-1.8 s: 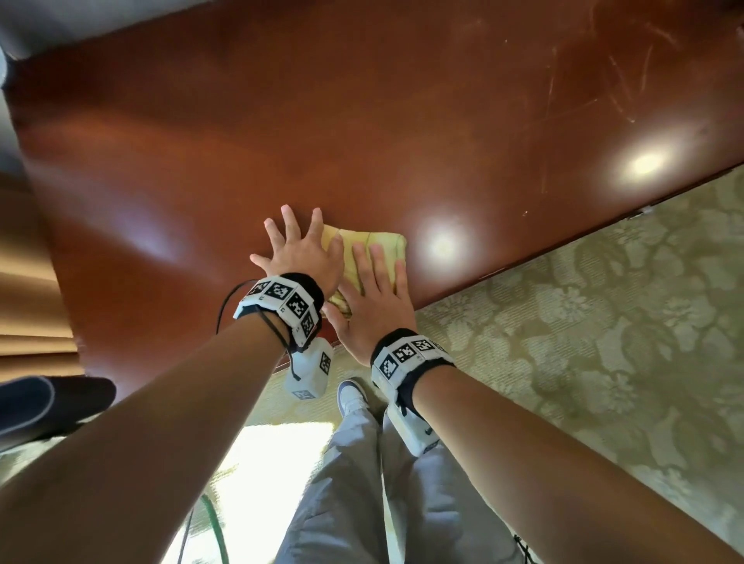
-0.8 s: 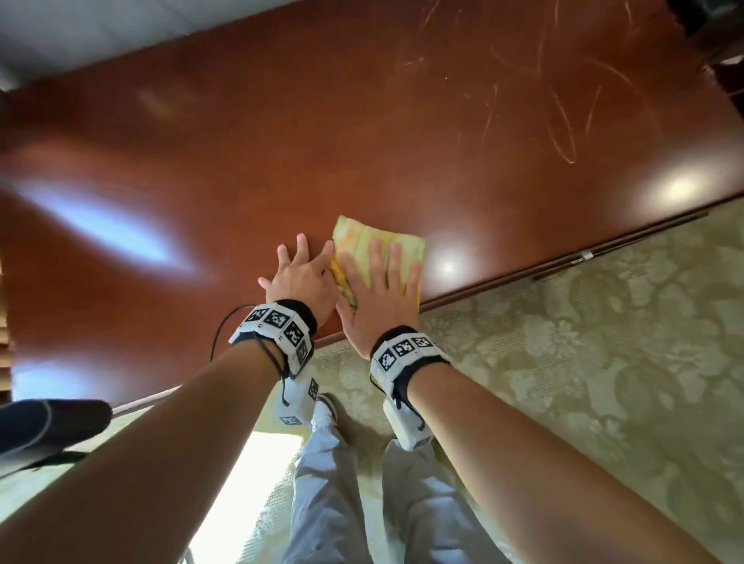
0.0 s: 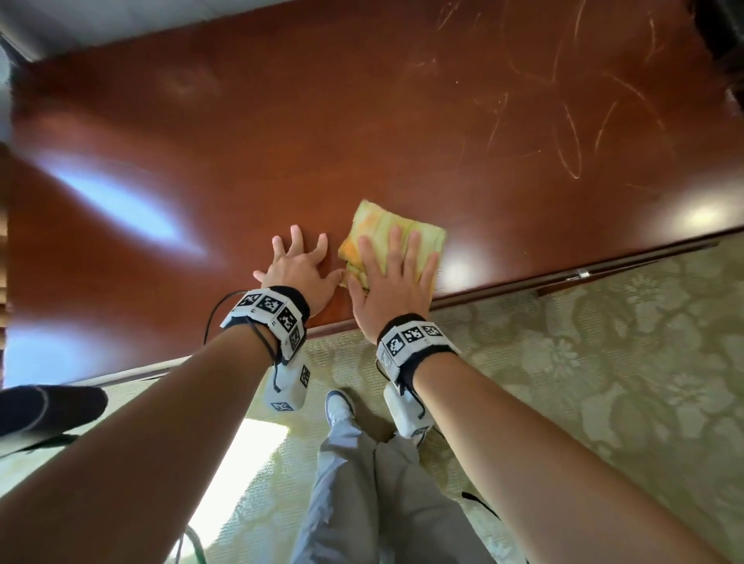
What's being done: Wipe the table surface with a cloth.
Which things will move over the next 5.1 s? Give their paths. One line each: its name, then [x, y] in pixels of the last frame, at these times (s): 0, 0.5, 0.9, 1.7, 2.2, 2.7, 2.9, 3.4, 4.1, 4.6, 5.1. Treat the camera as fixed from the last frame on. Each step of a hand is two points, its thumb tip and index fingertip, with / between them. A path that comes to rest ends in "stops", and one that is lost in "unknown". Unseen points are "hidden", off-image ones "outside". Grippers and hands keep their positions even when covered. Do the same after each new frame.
folded yellow cloth: [392, 247] [494, 225] [421, 225] [493, 200] [492, 194] [406, 197] [429, 193] [454, 174] [541, 155] [530, 151] [476, 154]
left hand: [340, 268]/[324, 235] [348, 262]/[332, 225] [349, 230]/[332, 191] [371, 221]/[354, 182] [370, 223]/[356, 183] [364, 217]/[356, 183] [370, 223]/[355, 184] [366, 212]/[352, 182] [430, 193]/[396, 156] stops
right hand: [352, 278]/[367, 239] [455, 243]/[476, 214] [375, 243]/[399, 209] [447, 209]/[477, 185] [451, 207]/[478, 183] [368, 216]/[383, 186] [396, 210]/[411, 182] [415, 183]/[433, 161] [496, 168]/[519, 140] [497, 169]/[507, 140] [435, 177]/[451, 140]

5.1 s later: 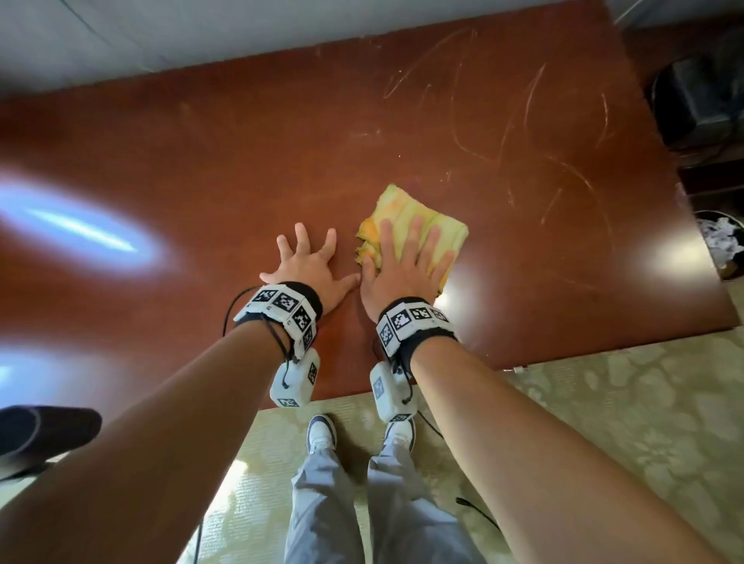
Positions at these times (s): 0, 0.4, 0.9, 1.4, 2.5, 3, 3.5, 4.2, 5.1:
folded yellow cloth: [412, 236] [478, 223] [420, 223] [492, 204] [383, 196] [451, 174] [390, 152] [351, 186] [352, 142]
left hand: [358, 274]/[332, 229] [358, 268]/[330, 227] [355, 265]/[330, 229] [358, 238]/[325, 198] [346, 237]/[325, 200] [334, 212]/[316, 186] [337, 210]/[291, 159] [325, 229]/[291, 162] [316, 239]/[285, 164]
right hand: [367, 258]/[387, 220] [441, 237]/[461, 207] [379, 244]/[397, 208] [453, 217]/[478, 189] [349, 215]/[359, 183] [412, 185]/[436, 161] [356, 169]/[371, 142] [324, 217]/[321, 187] [318, 165]/[328, 135]

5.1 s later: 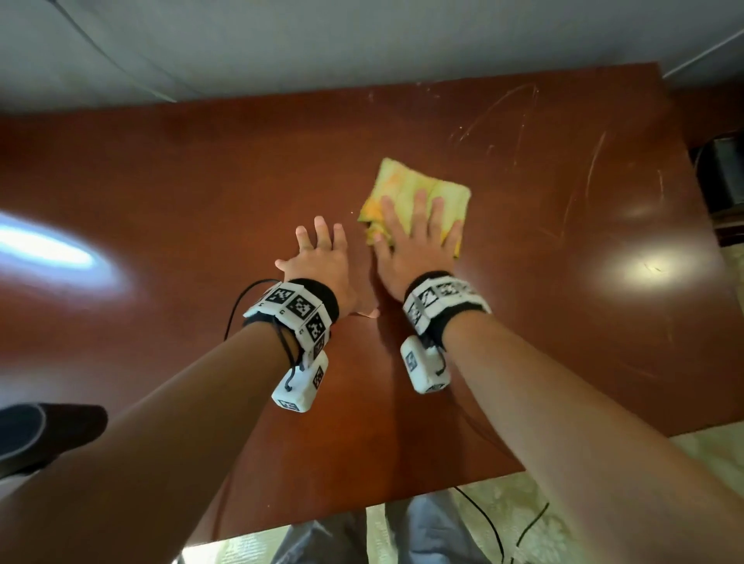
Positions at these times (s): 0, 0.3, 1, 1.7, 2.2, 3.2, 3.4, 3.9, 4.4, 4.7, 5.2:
folded yellow cloth: [416, 209] [387, 240] [406, 135] [422, 109] [372, 108] [437, 117] [418, 127] [455, 126] [431, 135] [511, 110] [428, 120]
left hand: [375, 316]/[336, 225] [366, 306]/[330, 214] [382, 219]/[339, 178] [384, 223]/[340, 180] [384, 225]/[341, 182] [388, 226]/[340, 181] [386, 228]/[339, 182] [388, 227]/[341, 181] [413, 217]/[368, 166] [437, 231]/[381, 166] [434, 227]/[380, 167]
right hand: [378, 232]/[387, 197] [359, 276]/[352, 238] [376, 166]/[373, 134] [391, 137]/[398, 102] [348, 136]/[350, 102] [411, 144]/[412, 112] [384, 155]/[390, 119] [425, 152]/[435, 119] [400, 160]/[407, 125] [475, 130]/[491, 101] [392, 146]/[400, 112]

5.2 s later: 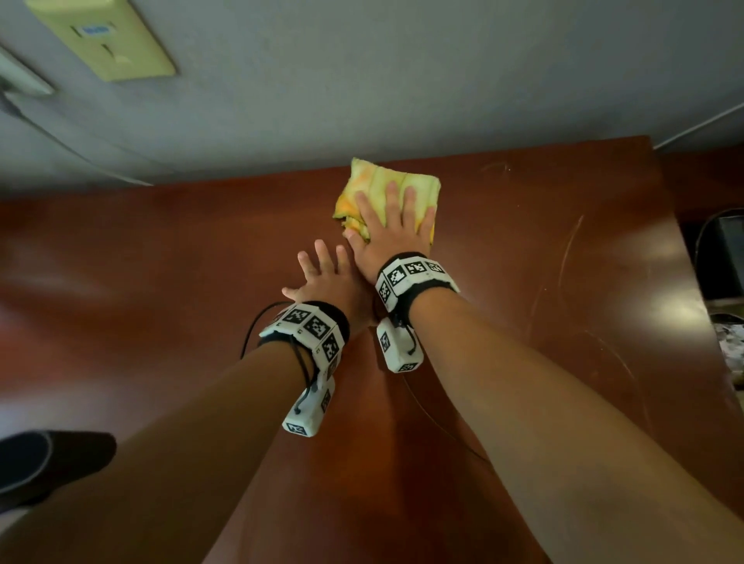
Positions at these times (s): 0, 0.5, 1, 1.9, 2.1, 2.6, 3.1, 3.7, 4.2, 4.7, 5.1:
folded yellow cloth: [388, 202] [500, 178] [450, 190] [488, 232] [519, 238] [469, 246] [510, 230] [635, 244] [502, 260] [620, 275] [535, 296]
left hand: [388, 315]/[338, 248] [391, 319]/[337, 246] [391, 320]/[337, 246] [392, 320]/[338, 245] [393, 320]/[338, 247] [437, 317]/[411, 252] [456, 336]/[426, 258] stops
right hand: [349, 230]/[361, 193] [450, 187]/[478, 160] [409, 213]/[422, 179] [454, 252]/[467, 218] [475, 255]/[496, 224] [435, 269]/[444, 233] [465, 251]/[484, 216] [592, 254]/[614, 231] [470, 281]/[475, 248] [572, 279]/[591, 255] [506, 320]/[512, 283]

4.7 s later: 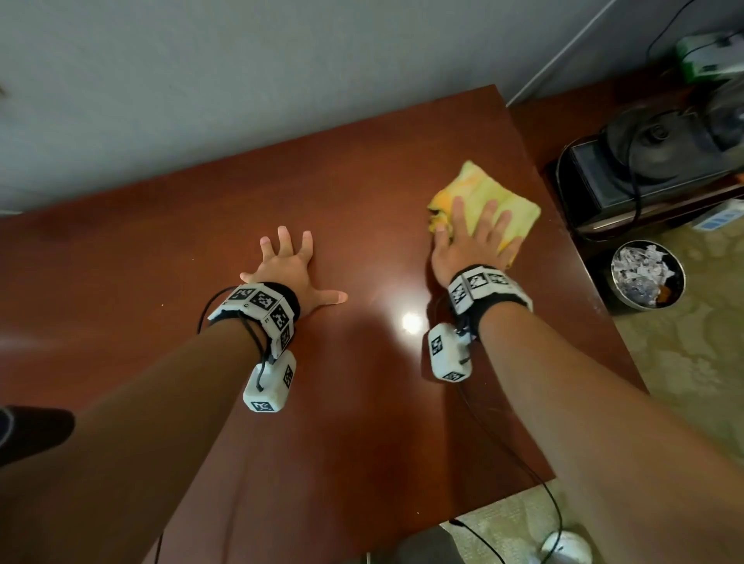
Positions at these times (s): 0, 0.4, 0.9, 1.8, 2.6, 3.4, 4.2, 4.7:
folded yellow cloth: [482, 213] [409, 247] [511, 241] [461, 252] [454, 254] [520, 270] [561, 276] [550, 246]
left hand: [347, 298]/[306, 233] [347, 299]/[306, 234] [347, 298]/[307, 233] [348, 299]/[307, 234] [348, 299]/[308, 234] [345, 298]/[308, 234] [414, 328]/[396, 261] [416, 327]/[397, 261]
right hand: [441, 225]/[458, 200] [385, 274]/[388, 240] [475, 260]/[492, 229] [418, 271]/[439, 238] [410, 261]/[435, 228] [480, 273]/[501, 246] [518, 277]/[540, 252] [504, 245]/[528, 222]

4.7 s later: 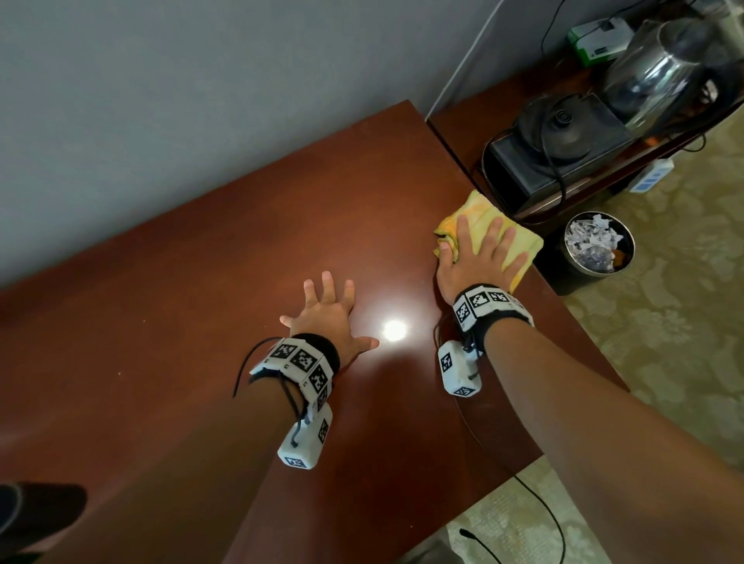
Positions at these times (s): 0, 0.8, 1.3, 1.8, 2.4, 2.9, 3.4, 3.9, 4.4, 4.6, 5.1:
folded yellow cloth: [487, 238] [467, 242] [440, 177] [431, 177] [402, 148] [390, 127] [374, 161] [373, 224] [365, 225] [372, 266] [379, 403]
left hand: [377, 341]/[348, 281] [368, 316]/[347, 275] [399, 267]/[348, 217] [398, 265]/[347, 216] [367, 237]/[316, 193] [367, 235]/[313, 194] [363, 233]/[314, 195] [342, 283]/[298, 251] [338, 301]/[302, 261] [335, 328]/[307, 289] [322, 390]/[306, 357]
right hand: [445, 246]/[464, 219] [427, 254]/[443, 225] [404, 197]/[414, 165] [397, 201]/[404, 168] [368, 171]/[374, 140] [360, 147]/[361, 121] [346, 186]/[343, 156] [349, 258]/[341, 225] [337, 254]/[331, 222] [343, 298]/[339, 262] [344, 442]/[339, 393]

